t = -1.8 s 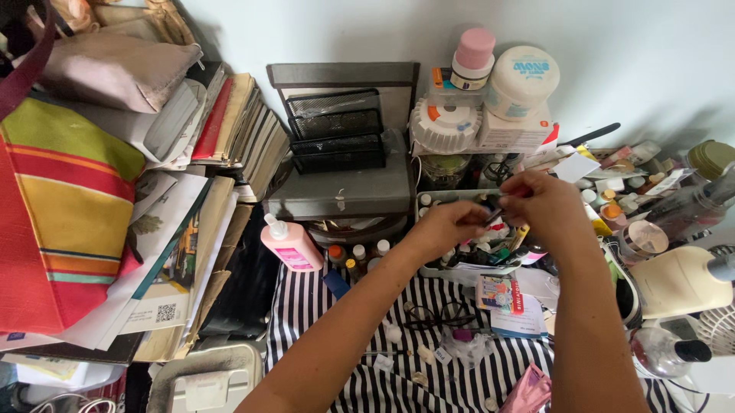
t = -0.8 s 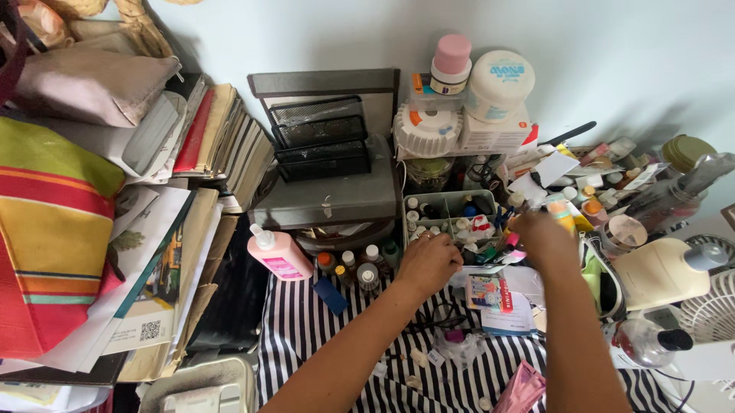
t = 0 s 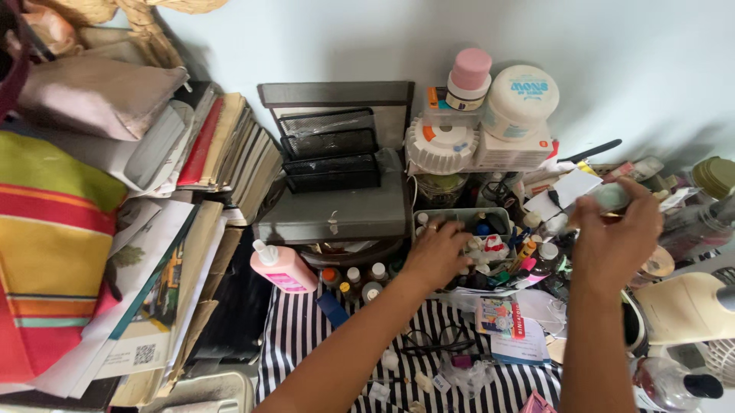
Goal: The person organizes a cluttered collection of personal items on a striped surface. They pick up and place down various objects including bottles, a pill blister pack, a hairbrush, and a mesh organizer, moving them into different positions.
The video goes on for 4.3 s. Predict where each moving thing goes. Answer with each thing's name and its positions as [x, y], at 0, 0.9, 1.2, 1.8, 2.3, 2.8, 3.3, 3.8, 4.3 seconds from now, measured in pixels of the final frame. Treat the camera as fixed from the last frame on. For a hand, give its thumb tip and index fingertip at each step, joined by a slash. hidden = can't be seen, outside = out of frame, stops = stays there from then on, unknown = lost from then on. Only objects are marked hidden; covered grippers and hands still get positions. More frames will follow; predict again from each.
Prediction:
small bottle with pale green cap: [610, 198] [499, 195] [478, 216] stops
flat packet with yellow sticker: hidden hidden hidden hidden [592, 206] [503, 226] [440, 208] [432, 210] [433, 215]
left hand: [469, 265]/[469, 240] [461, 262]/[460, 226] [461, 263]/[463, 227] [441, 255]/[469, 233] [463, 300]/[465, 280] [469, 299]/[463, 283] [454, 252]/[439, 220] [450, 255]/[438, 229] [447, 255]/[439, 226]
right hand: [579, 207]/[611, 194] [478, 197]/[506, 195] [467, 222]/[489, 211] [602, 234]/[604, 227] [596, 216]/[604, 211] [509, 237]/[517, 232] [457, 211]/[461, 209] [456, 202]/[452, 202] [459, 207]/[458, 207]

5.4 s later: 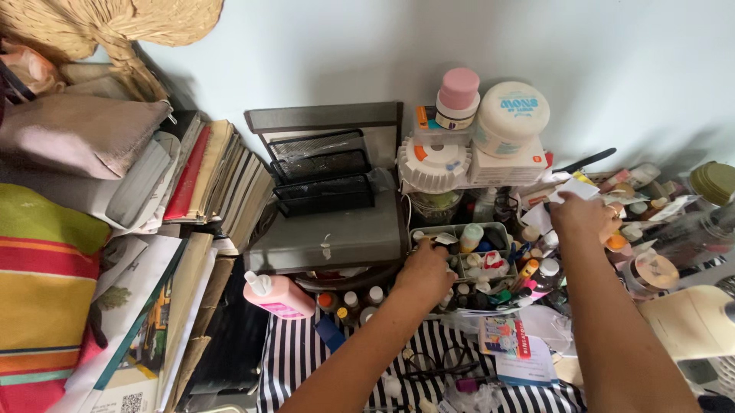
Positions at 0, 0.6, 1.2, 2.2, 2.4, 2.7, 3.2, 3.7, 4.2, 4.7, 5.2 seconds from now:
flat packet with yellow sticker: [436, 239] [445, 221] [447, 223] [425, 228] [425, 228] [425, 228] [425, 228] [429, 215] [453, 210] [511, 202] [508, 216]
white folded paper: [563, 198] [582, 180] [492, 219] [455, 227] [456, 232] [446, 253] [449, 254] [436, 219] [461, 202] [532, 197] [527, 212]
left hand: [454, 279]/[441, 254] [443, 256]/[440, 228] [438, 241]/[435, 219] [449, 252]/[431, 225] [456, 253]/[446, 242] [451, 258]/[446, 251] [425, 271]/[429, 247] [429, 271]/[414, 233] [432, 268]/[428, 236] [479, 248]/[472, 217] [472, 252]/[476, 232]
right hand: [556, 206]/[562, 195] [591, 189]/[611, 182] [509, 227]/[509, 228] [470, 224]/[473, 220] [472, 237]/[470, 232] [463, 269]/[460, 251] [467, 255]/[463, 244] [445, 216]/[452, 208] [469, 205]/[481, 199] [535, 206]/[547, 198] [530, 223]/[541, 210]

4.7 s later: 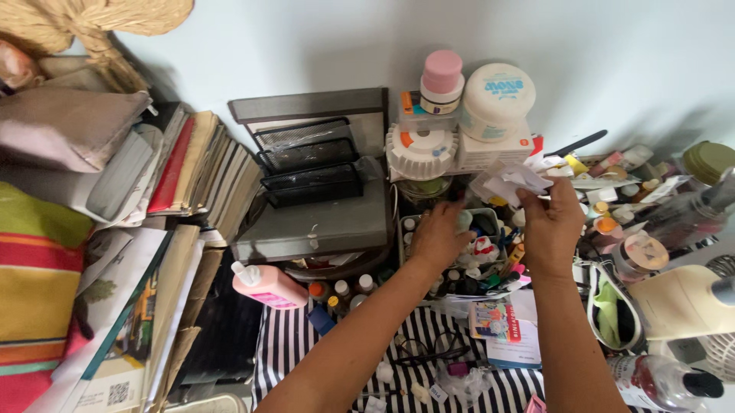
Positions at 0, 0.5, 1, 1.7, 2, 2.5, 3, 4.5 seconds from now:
flat packet with yellow sticker: [496, 187] [495, 202] [466, 201] [456, 225] [455, 231] [444, 238] [447, 245] [561, 169]
white folded paper: [514, 181] [510, 198] [480, 190] [456, 197] [459, 201] [449, 211] [449, 217] [585, 155]
white tube with orange marking: [542, 177] [542, 177] [542, 177] [542, 177] [542, 177] [526, 170] [578, 135] hidden
left hand: [469, 235]/[461, 204] [461, 239]/[466, 219] [467, 218]/[445, 184] [446, 208]/[440, 205] [448, 211]/[440, 210] [438, 219]/[433, 218] [439, 225]/[434, 223] [495, 225]/[485, 197]
right hand: [521, 191]/[533, 183] [518, 208]/[528, 195] [489, 203]/[498, 196] [581, 162]/[589, 152] [560, 173]/[576, 170] [545, 160]/[561, 157] [608, 131]/[628, 121] [577, 177]/[581, 176]

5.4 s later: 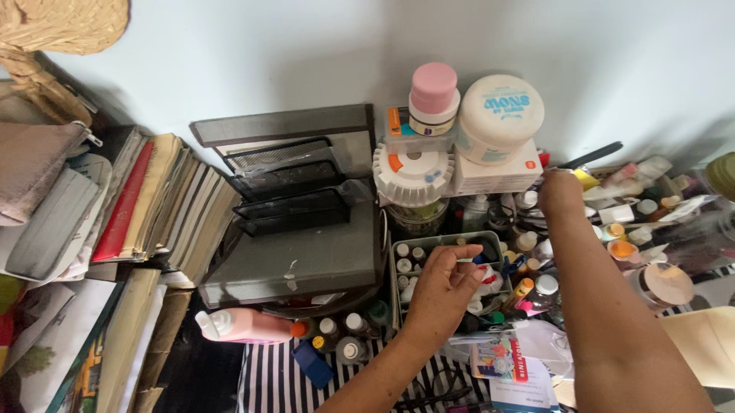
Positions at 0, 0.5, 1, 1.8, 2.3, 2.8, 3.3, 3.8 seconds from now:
black comb: [589, 156] [589, 156] [629, 142] [541, 262] [464, 368] [450, 384] [432, 412] outside
left hand: [482, 274]/[481, 254] [488, 277]/[491, 258] [483, 276]/[485, 259] [450, 317]/[454, 299] [447, 390]/[448, 376] [424, 351]/[437, 352] [423, 361]/[435, 394] [441, 363]/[453, 398]
right hand: [546, 183]/[540, 177] [590, 154]/[588, 159] [648, 134]/[641, 133] [562, 244]/[550, 245] [463, 357]/[469, 321] [478, 392]/[479, 375] outside outside

